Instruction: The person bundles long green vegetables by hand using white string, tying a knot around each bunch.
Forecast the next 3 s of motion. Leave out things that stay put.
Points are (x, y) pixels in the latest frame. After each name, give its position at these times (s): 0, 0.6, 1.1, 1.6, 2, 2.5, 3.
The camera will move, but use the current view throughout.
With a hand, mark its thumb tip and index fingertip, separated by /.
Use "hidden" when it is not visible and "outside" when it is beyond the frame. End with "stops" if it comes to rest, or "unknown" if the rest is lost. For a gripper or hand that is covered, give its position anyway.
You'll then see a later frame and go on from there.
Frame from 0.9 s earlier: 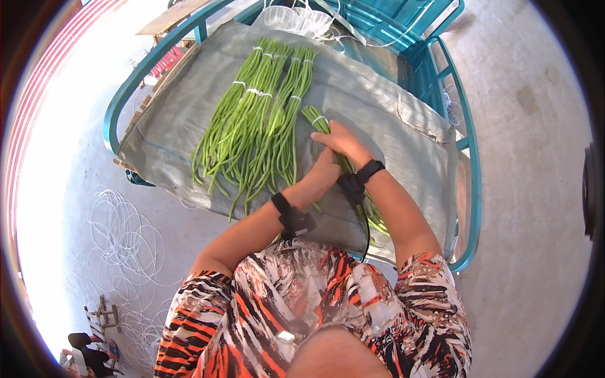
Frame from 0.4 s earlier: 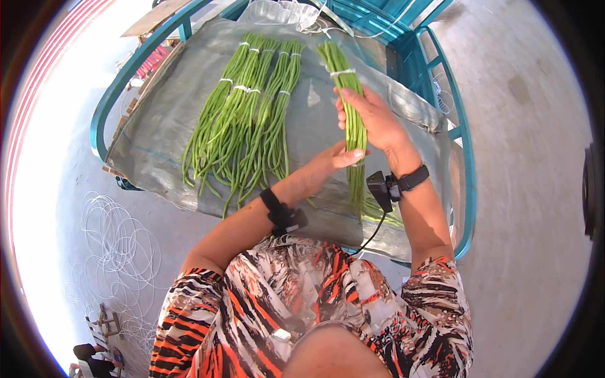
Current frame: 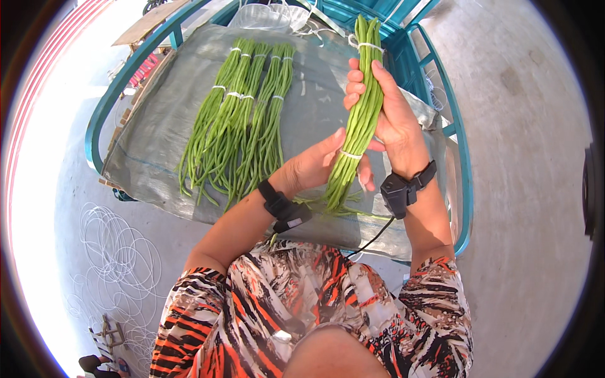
tied bundle of long green beans: (352, 155) (348, 101) (303, 103) (295, 104) (293, 107) (294, 101) (295, 100)
left hand: (344, 132)/(383, 150) (352, 139)/(352, 141) (308, 138)/(300, 134) (305, 141)/(290, 126) (297, 146)/(282, 123) (309, 158)/(291, 130) (299, 174)/(287, 150)
right hand: (376, 64)/(352, 64) (369, 45)/(354, 47) (315, 62)/(310, 67) (299, 67)/(292, 75) (295, 69)/(301, 86) (318, 81)/(312, 89) (298, 144)/(303, 135)

